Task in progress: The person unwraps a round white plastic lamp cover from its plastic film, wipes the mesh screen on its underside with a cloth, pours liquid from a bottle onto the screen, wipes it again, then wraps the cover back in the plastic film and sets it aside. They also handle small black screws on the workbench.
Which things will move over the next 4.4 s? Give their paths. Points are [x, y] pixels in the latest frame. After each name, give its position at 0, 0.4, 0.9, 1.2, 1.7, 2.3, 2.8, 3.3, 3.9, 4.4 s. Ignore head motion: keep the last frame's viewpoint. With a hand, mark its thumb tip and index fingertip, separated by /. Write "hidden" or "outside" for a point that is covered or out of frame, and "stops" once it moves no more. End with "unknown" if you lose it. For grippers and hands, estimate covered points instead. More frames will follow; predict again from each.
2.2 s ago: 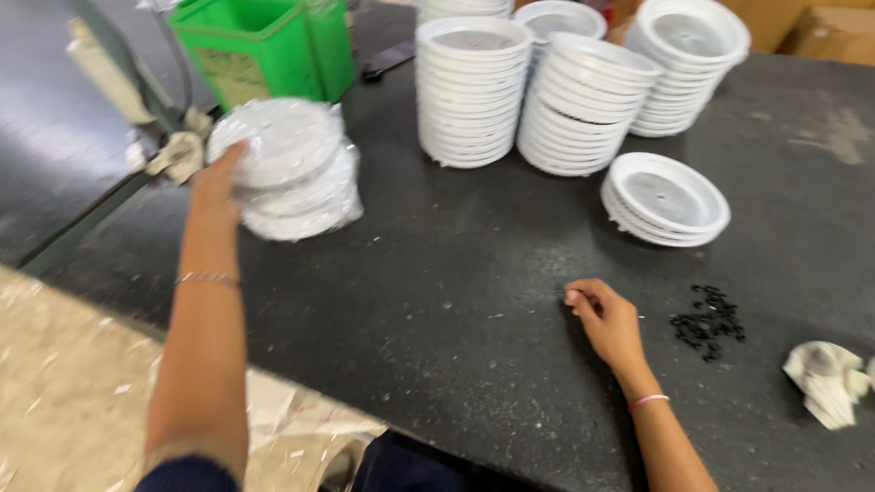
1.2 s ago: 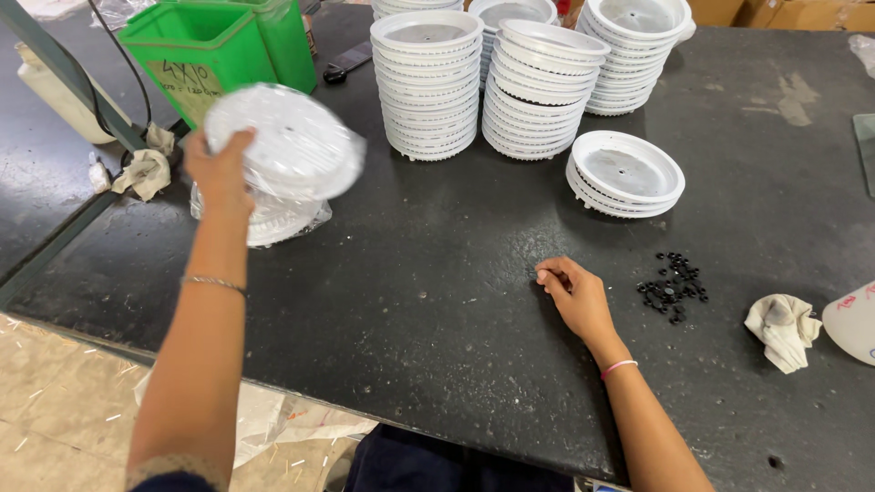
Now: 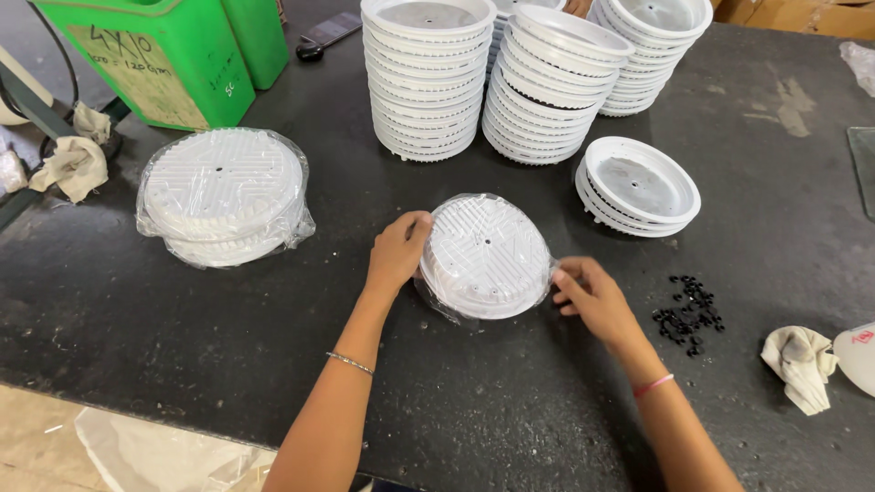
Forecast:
round white ribbed lamp housing: [485, 253] [484, 249] [484, 254] [486, 255] [480, 254] [482, 255] [481, 249] [483, 247] [503, 253] [476, 256]
left hand: [427, 217]/[426, 216] [420, 224]/[420, 235] [418, 224]/[407, 236] [417, 224]/[405, 228] [416, 241]/[406, 228] [395, 225]/[389, 243] [404, 223]/[404, 238] [414, 218]/[405, 223] [433, 235]/[416, 246] [392, 222]/[392, 222]
right hand: [559, 274]/[557, 268] [544, 276]/[547, 271] [556, 280]/[560, 282] [559, 286]/[562, 288] [561, 279]/[562, 279] [550, 287]/[553, 297] [547, 293]/[556, 313] [552, 286]/[561, 308] [594, 269]/[593, 279] [494, 334]/[489, 337]

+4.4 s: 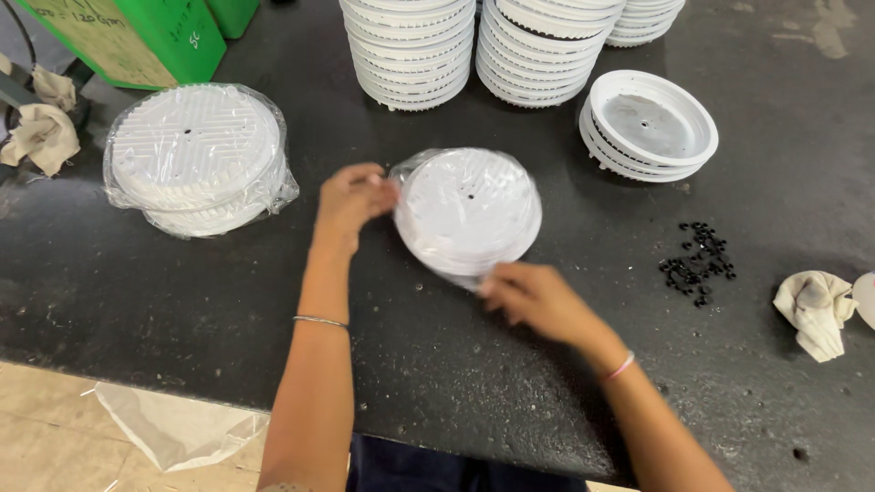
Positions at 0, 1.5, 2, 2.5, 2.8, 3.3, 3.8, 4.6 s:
round white ribbed lamp housing: [469, 208] [419, 200] [417, 197] [422, 196] [424, 206] [430, 211] stops
clear plastic film bag: [463, 215] [409, 201] [410, 197] [412, 196] [417, 201] [432, 207] [442, 204] [437, 208]
left hand: [379, 175]/[380, 176] [488, 227]/[495, 208] [487, 219]/[492, 217] [472, 191]/[474, 189] [491, 205]/[491, 205] [507, 213]/[507, 209] [517, 228]/[515, 221] [519, 228]/[519, 220]
right hand: [488, 288]/[483, 290] [514, 252]/[504, 247] [516, 251]/[505, 245] [522, 248]/[515, 236] [502, 259]/[517, 228] [543, 232]/[545, 236] [565, 225]/[550, 229] [536, 242]/[544, 230]

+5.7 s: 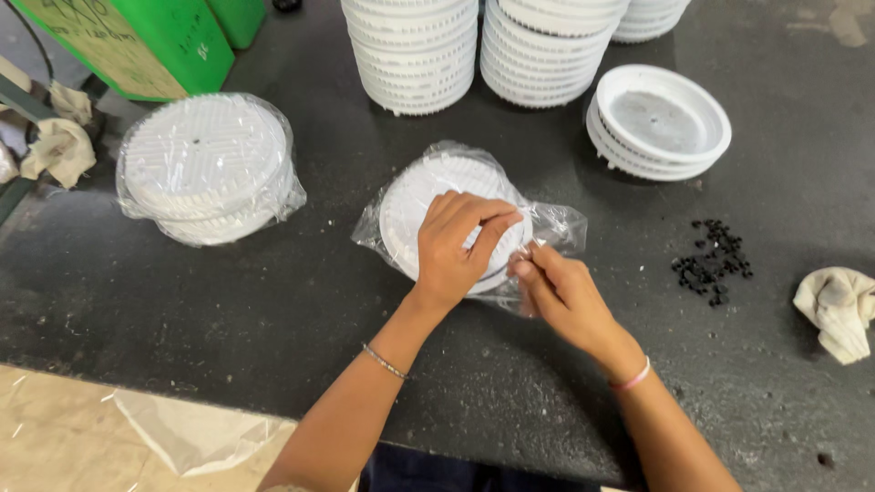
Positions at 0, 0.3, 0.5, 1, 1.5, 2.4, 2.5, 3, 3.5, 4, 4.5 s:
round white ribbed lamp housing: [444, 212] [456, 218] [456, 218] [454, 216] [457, 216] [487, 235] [488, 234] [490, 238] [500, 232] [542, 210] [549, 204]
clear plastic film bag: [472, 225] [483, 227] [483, 229] [481, 228] [497, 234] [516, 249] [517, 250] [514, 243] [439, 200] [411, 218] [406, 175]
left hand: [507, 217]/[505, 214] [409, 156]/[404, 147] [386, 158]/[365, 145] [394, 173]/[388, 170] [379, 168]/[379, 169] [425, 183]/[421, 200] [426, 184]/[421, 198] [404, 173]/[400, 186] [365, 162]/[377, 175] [323, 138]/[327, 161] [435, 209]/[390, 167]
right hand: [521, 268]/[516, 273] [559, 245]/[526, 251] [528, 263]/[521, 236] [534, 262]/[531, 237] [569, 254]/[550, 249] [562, 236]/[553, 233] [562, 237]/[553, 234] [568, 236]/[561, 237] [581, 230]/[574, 232] [620, 221]/[614, 220] [625, 214]/[619, 215]

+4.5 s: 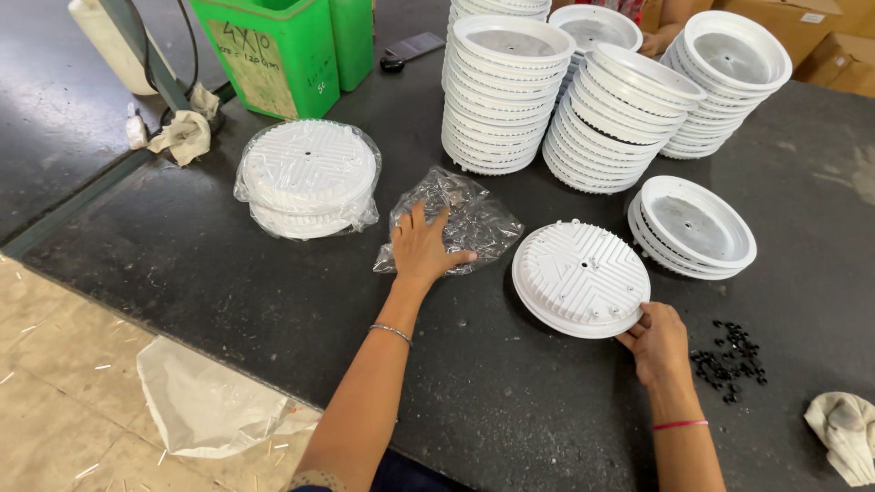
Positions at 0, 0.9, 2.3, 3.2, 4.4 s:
round white ribbed lamp housing: [582, 276] [560, 272] stops
white lamp cover ring with clear lens: [577, 331] [541, 323] stops
clear plastic film bag: [458, 223] [425, 246] hidden hidden hidden
left hand: [476, 257]/[445, 213] [413, 260]/[433, 248] [333, 357]/[325, 359] [320, 352]/[313, 355] [497, 203]/[503, 199]
right hand: [647, 304]/[641, 304] [617, 287]/[622, 286] [623, 306]/[627, 304] [621, 306]/[626, 303] [629, 292]/[639, 282]

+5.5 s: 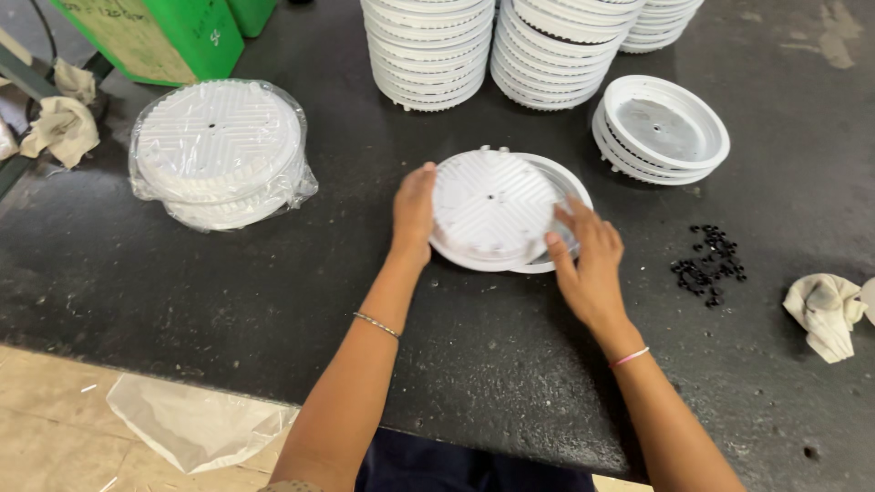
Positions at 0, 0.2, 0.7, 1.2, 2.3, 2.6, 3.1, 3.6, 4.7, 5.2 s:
round white ribbed lamp housing: [492, 208] [468, 211] [459, 215] [451, 196] [538, 246] [551, 248] stops
white lamp cover ring with clear lens: [563, 198] [563, 198] [550, 214] [555, 210] [547, 149] stops
left hand: [430, 171]/[434, 172] [406, 166]/[412, 171] [391, 167]/[412, 180] [361, 144]/[395, 156] [445, 177]/[467, 134] [426, 164]/[478, 144] [426, 165]/[480, 139] [419, 167]/[489, 154] [458, 174]/[525, 192] [459, 172]/[524, 189]
right hand: [551, 237]/[571, 197] [571, 226]/[585, 198] [581, 233]/[577, 225] [579, 233]/[580, 221] [633, 216]/[564, 216] [664, 210]/[593, 204] [657, 218]/[591, 207] [648, 219]/[582, 206] [644, 224]/[593, 208] [639, 222]/[588, 208]

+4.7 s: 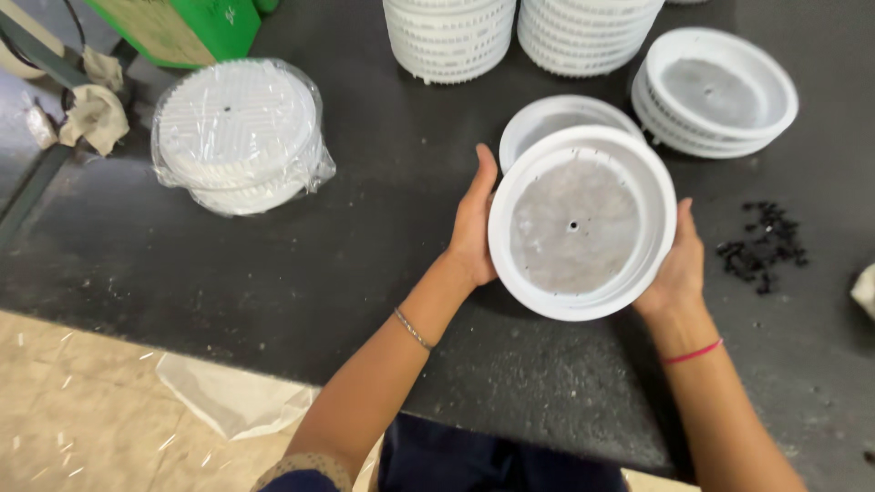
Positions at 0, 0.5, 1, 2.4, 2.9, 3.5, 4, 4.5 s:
round white ribbed lamp housing: [581, 223] [575, 223] [564, 227] [562, 228] [567, 230] [569, 228] [569, 228] [584, 222]
left hand: [479, 150]/[553, 167] [481, 148]/[552, 163] [471, 152]/[535, 169] [470, 149]/[533, 165] [475, 150]/[546, 167] [474, 147]/[541, 150] [476, 150]/[534, 157] [493, 152]/[536, 166]
right hand: [687, 199]/[630, 182] [681, 197]/[623, 183] [674, 198]/[614, 187] [666, 203]/[608, 191] [670, 201]/[613, 190] [675, 199]/[617, 187] [676, 199]/[612, 189] [712, 193]/[636, 181]

